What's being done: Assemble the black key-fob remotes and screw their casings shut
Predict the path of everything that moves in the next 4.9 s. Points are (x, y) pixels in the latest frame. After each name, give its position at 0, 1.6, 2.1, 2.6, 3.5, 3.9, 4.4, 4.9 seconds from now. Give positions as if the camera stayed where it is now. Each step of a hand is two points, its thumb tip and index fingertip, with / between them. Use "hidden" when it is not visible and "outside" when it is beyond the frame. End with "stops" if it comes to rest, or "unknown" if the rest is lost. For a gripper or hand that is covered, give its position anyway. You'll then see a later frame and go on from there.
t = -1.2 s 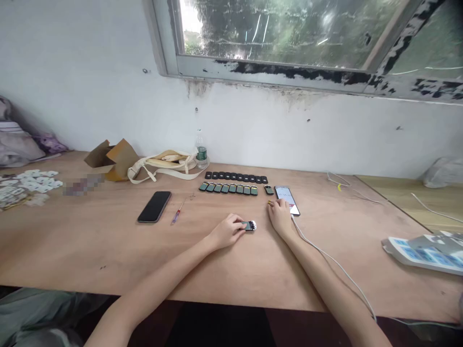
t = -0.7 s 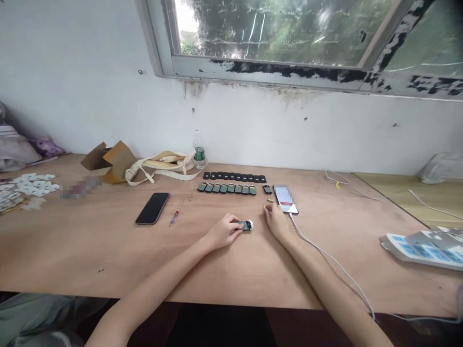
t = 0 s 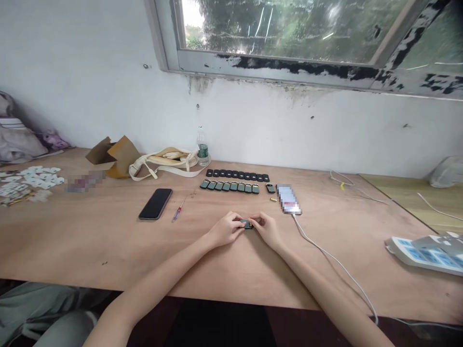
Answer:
key-fob base with green circuit board: (247, 225) (262, 189) stops
key-fob base with green circuit board: (271, 189) (271, 189) (271, 189) (246, 214) (245, 218) stops
small gold battery: (273, 200) (273, 200) (273, 200) (273, 200) (257, 209) (249, 214) stops
left hand: (244, 229)/(247, 227) (237, 216)/(243, 222) (239, 217)/(244, 222) (235, 216)/(239, 208) (241, 223)/(245, 218) (241, 225)/(245, 223) stops
right hand: (250, 218)/(250, 221) (260, 193)/(262, 181) (269, 191)/(267, 181) (243, 217)/(245, 206) (267, 205)/(263, 207) (250, 210)/(248, 216) (251, 211)/(253, 206) (253, 212)/(252, 210)

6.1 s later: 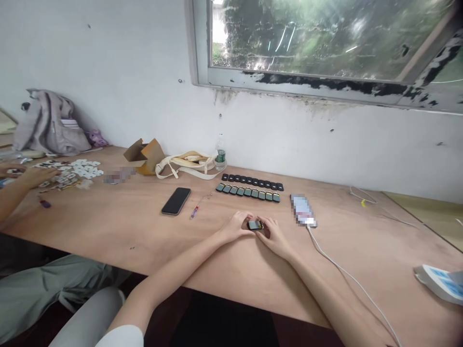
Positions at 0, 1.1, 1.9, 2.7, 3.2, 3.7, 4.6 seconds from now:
key-fob base with green circuit board: (255, 225) (279, 212) (281, 200) stops
black key-fob cover: (280, 187) (280, 187) (280, 187) (280, 187) (280, 187) (280, 185) (285, 196)
left hand: (255, 234)/(254, 219) (234, 207)/(239, 203) (229, 189)/(227, 185) (241, 207)/(244, 210) (243, 215)/(249, 216) stops
right hand: (258, 230)/(255, 217) (277, 215)/(280, 204) (281, 204)/(278, 193) (262, 212)/(260, 216) (267, 205)/(262, 204) (279, 188)/(278, 179) (285, 202)/(277, 195)

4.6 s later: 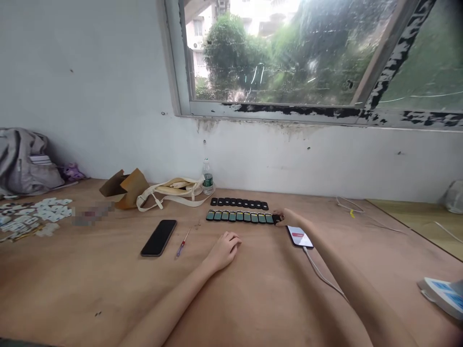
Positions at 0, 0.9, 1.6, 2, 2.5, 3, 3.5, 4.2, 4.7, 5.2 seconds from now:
key-fob base with green circuit board: (277, 220) (252, 256) (252, 257) (250, 256) (250, 256) (252, 257) (275, 233) (278, 222) stops
black key-fob cover: (277, 217) (253, 253) (253, 256) (251, 254) (250, 256) (252, 256) (275, 232) (278, 221) stops
black key-fob cover: (265, 205) (265, 205) (265, 205) (265, 205) (265, 205) (265, 205) (265, 205) (265, 204) (267, 210) (269, 215)
left hand: (236, 244)/(242, 244) (253, 263)/(255, 250) (253, 262)/(254, 252) (252, 261)/(252, 250) (251, 259)/(250, 253) (251, 252)/(249, 255) stops
right hand: (278, 223)/(269, 216) (256, 258)/(258, 257) (255, 260)/(253, 251) (256, 257)/(254, 250) (257, 259)/(256, 257) (256, 256)/(255, 247) (274, 238)/(271, 228) (265, 210)/(262, 197) unknown

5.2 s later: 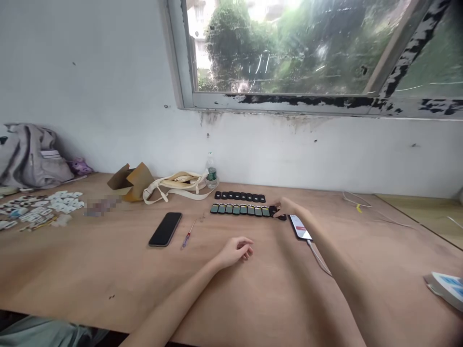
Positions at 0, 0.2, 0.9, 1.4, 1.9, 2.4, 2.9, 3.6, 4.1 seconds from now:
key-fob base with green circuit board: (273, 213) (273, 213) (267, 213) (253, 247) (257, 249) (257, 251) (253, 247) (260, 246) (276, 209)
black key-fob cover: (273, 209) (272, 210) (267, 211) (254, 246) (258, 248) (258, 250) (253, 247) (260, 245) (276, 207)
right hand: (275, 216)/(266, 207) (275, 216)/(268, 207) (268, 220)/(265, 208) (258, 250)/(258, 240) (263, 252)/(267, 250) (262, 254)/(265, 250) (261, 243)/(257, 243) (259, 250)/(259, 233) (276, 215)/(272, 201)

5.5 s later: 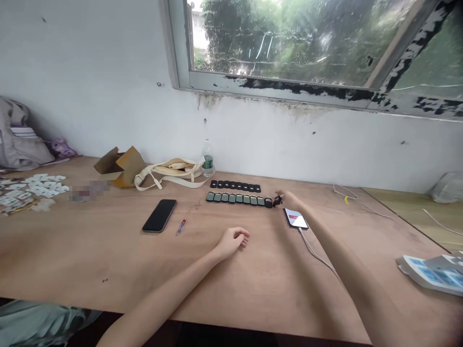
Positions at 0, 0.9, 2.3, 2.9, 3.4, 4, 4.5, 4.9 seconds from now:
key-fob base with green circuit board: (260, 201) (260, 201) (260, 201) (261, 201) (250, 235) (251, 233) (252, 234) (252, 237)
black key-fob cover: (258, 188) (257, 187) (263, 198) (261, 199) (251, 232) (252, 232) (253, 233) (252, 235)
left hand: (245, 235)/(249, 237) (246, 234)/(249, 237) (246, 235)/(249, 238) (246, 228)/(248, 230) (250, 235)/(255, 229) (248, 236)/(252, 231) (249, 237)/(252, 233) (249, 240)/(248, 244)
right hand: (278, 207)/(273, 192) (258, 194)/(256, 181) (261, 206)/(256, 195) (257, 208)/(255, 198) (252, 239)/(254, 226) (258, 238)/(261, 235) (259, 237)/(258, 232) (255, 241)/(257, 236)

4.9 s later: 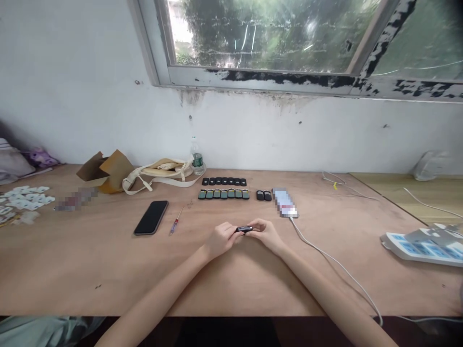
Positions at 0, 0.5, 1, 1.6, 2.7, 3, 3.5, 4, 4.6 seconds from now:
key-fob base with green circuit board: (244, 230) (244, 231) (240, 229) (242, 233) (256, 196) (252, 195) (253, 195) (253, 195) hidden
black key-fob cover: (244, 228) (244, 229) (240, 227) (242, 231) (256, 195) (252, 194) (253, 195) (253, 195) hidden
black key-fob cover: (243, 181) (243, 181) (243, 181) (243, 181) (243, 181) (243, 181) (242, 182) (248, 182) (248, 191)
left hand: (241, 233)/(240, 237) (244, 228)/(242, 220) (239, 222)/(240, 228) (246, 237)/(247, 243) (246, 232)/(246, 240) (246, 233)/(246, 240) (244, 229)/(244, 238) stops
right hand: (246, 234)/(248, 228) (249, 224)/(245, 226) (246, 228)/(242, 223) (240, 242)/(238, 229) (258, 200)/(253, 191) (254, 199)/(249, 190) (242, 186)/(240, 173) (246, 185)/(248, 173) (245, 197)/(242, 182)

